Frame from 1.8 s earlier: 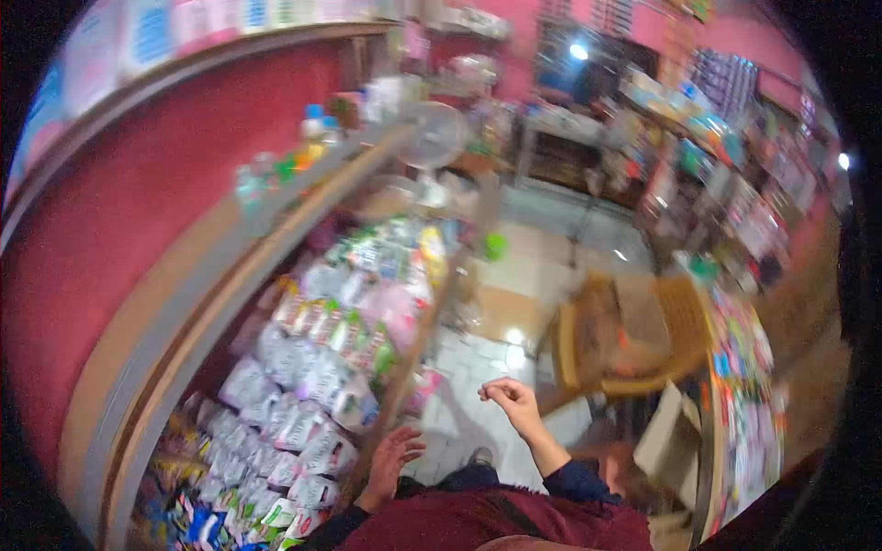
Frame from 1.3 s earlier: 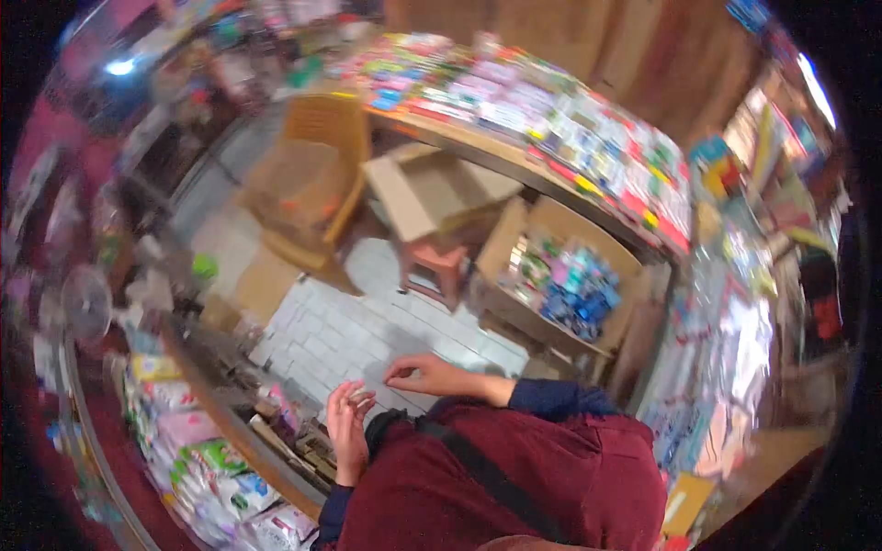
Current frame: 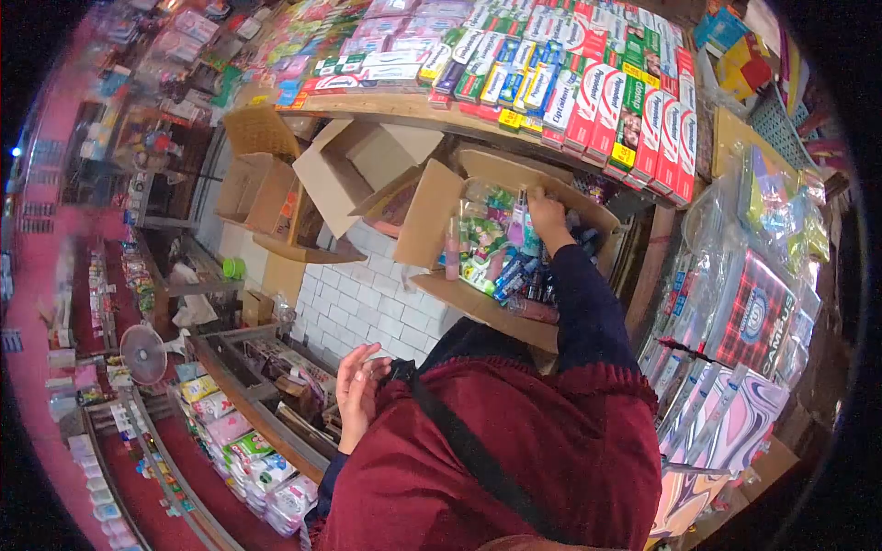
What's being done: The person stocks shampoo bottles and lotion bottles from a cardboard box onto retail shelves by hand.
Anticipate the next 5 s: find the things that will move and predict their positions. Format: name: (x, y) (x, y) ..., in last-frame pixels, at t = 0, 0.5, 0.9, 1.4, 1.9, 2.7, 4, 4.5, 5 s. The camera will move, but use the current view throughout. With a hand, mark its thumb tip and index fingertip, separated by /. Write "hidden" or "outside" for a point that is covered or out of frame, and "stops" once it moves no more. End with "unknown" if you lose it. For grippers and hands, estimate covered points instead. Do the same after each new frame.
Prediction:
teal bottle with pink label: (525, 204) (517, 262) (405, 367) (358, 385) (359, 395) (229, 437) (171, 450) (190, 495) (201, 510)
blue and yellow bottle: hidden (569, 236) (569, 236) (551, 233) (561, 231) (219, 435) (161, 439) (139, 507) (165, 509)
left hand: (360, 372)/(361, 346) (406, 360)/(399, 330) (403, 372)/(400, 359) (368, 391)/(373, 386) (371, 388)/(380, 382) (293, 423)/(279, 394) (197, 428)/(203, 436) (225, 486)/(229, 483) (234, 499)/(236, 495)
right hand: (534, 210)/(535, 202) (499, 267)/(503, 247) (422, 346)/(409, 316) (565, 222)/(583, 213) (565, 219)/(578, 213) (240, 384)/(227, 365) (166, 429)/(166, 436) (137, 501)/(133, 504) (164, 509)/(165, 512)

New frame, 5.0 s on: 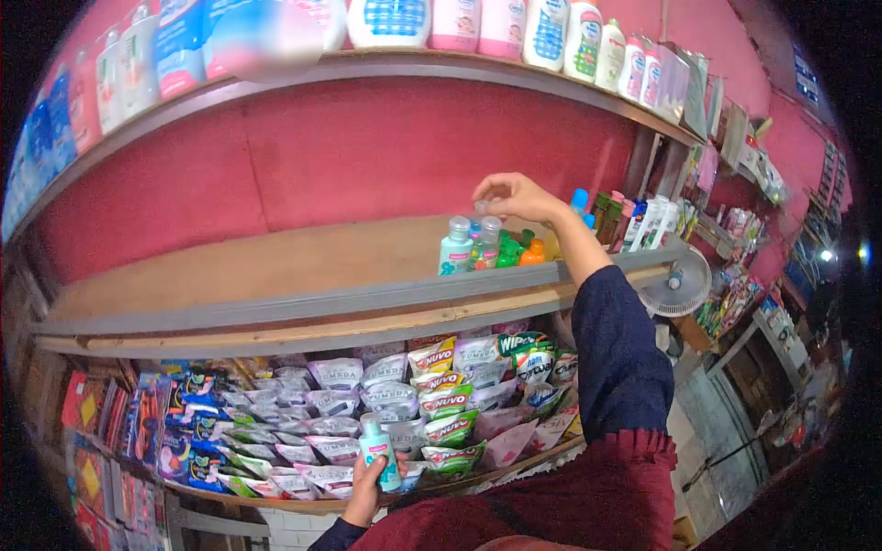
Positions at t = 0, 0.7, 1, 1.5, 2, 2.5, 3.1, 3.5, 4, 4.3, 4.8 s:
teal bottle with pink label: (379, 455) (387, 450) (421, 421) (364, 403) (347, 429) (349, 439) (340, 446) (330, 450) (333, 446) (337, 447) (341, 448)
left hand: (380, 456)/(388, 449) (370, 445)/(401, 442) (394, 417)/(437, 414) (336, 407)/(378, 381) (323, 426)/(353, 414) (322, 434)/(360, 429) (314, 442)/(347, 433) (304, 447)/(336, 436) (309, 442)/(341, 432) (310, 442)/(344, 433) (316, 444)/(349, 435)
right hand: (482, 211)/(475, 202) (491, 177)/(481, 168) (466, 334)/(457, 297) (512, 257)/(506, 237) (494, 228)/(490, 215) (476, 221)/(479, 209) (479, 216)/(479, 211) (477, 211)/(476, 208) (477, 214)/(474, 208) (498, 220)/(494, 194) (499, 243)/(489, 222)

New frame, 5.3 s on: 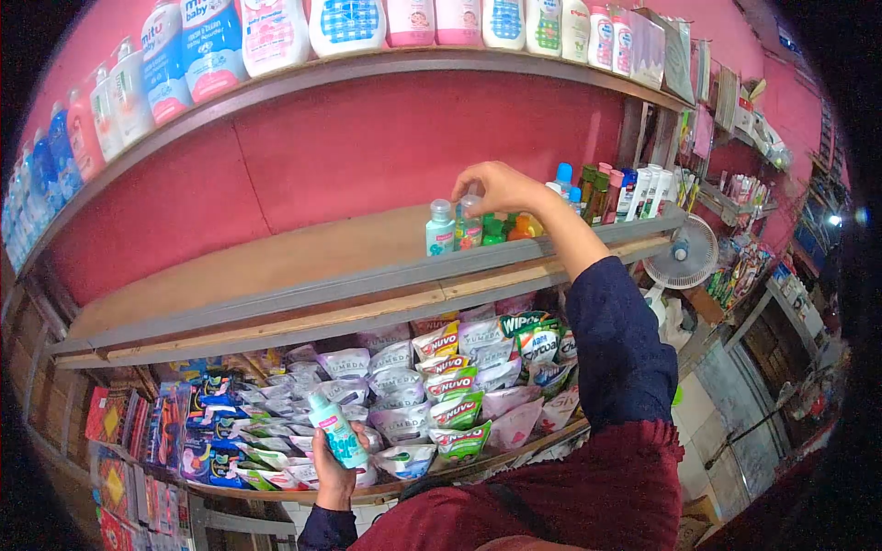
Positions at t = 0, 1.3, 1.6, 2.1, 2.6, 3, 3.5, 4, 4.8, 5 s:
teal bottle with pink label: (338, 431) (344, 426) (341, 428) (341, 416) (370, 194) (422, 204) (436, 219) stops
left hand: (312, 427)/(345, 419) (316, 426)/(340, 413) (314, 427)/(341, 417) (315, 418)/(349, 408) (359, 188)/(368, 186) (411, 204)/(416, 198) (427, 233)/(431, 222) (428, 244)/(437, 226) (412, 251)/(421, 220) (382, 217)/(390, 177)
right hand: (471, 215)/(458, 199) (455, 194)/(454, 186) (461, 193)/(459, 185) (455, 191)/(449, 181) (454, 180)/(450, 160) (448, 205)/(446, 183) (454, 214)/(442, 195) (451, 214)/(442, 195) (464, 207)/(461, 174) (561, 235)/(572, 203)

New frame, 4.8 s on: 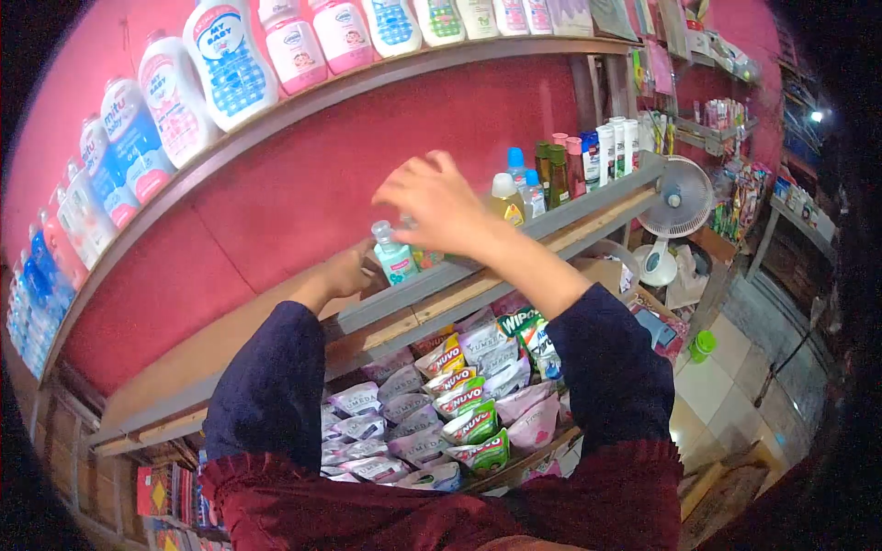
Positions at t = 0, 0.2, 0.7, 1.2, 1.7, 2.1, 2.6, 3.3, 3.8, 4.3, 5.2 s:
left hand: (378, 283)/(381, 249) (332, 262)/(328, 221) (458, 474)/(453, 455) outside unknown
right hand: (398, 233)/(384, 202) (494, 240)/(495, 200) (600, 436)/(605, 422) outside unknown

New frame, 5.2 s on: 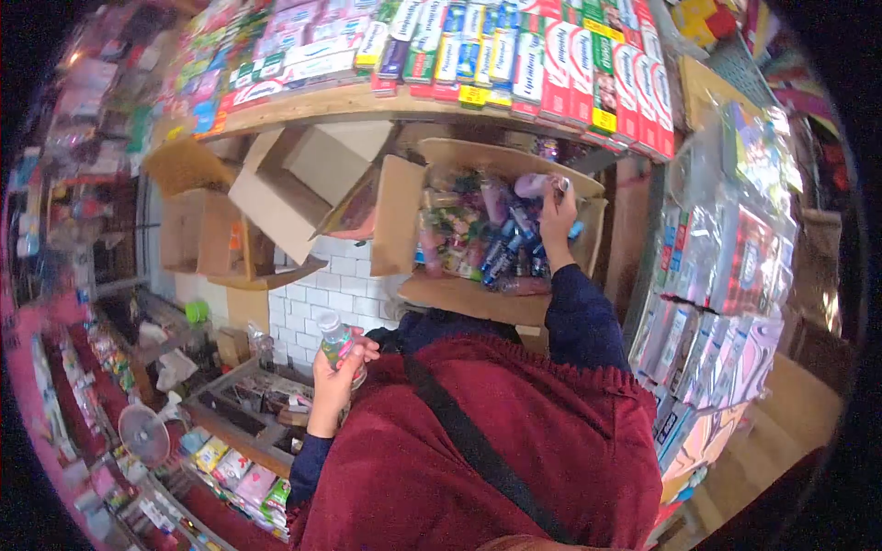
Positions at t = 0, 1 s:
clear bottle with green and pink label: (340, 349) (249, 435)
lilac spray bottle: (537, 186) (252, 398)
left hand: (358, 346)/(359, 330) (239, 434)/(255, 411)
right hand: (546, 185)/(550, 180) (225, 389)/(226, 379)

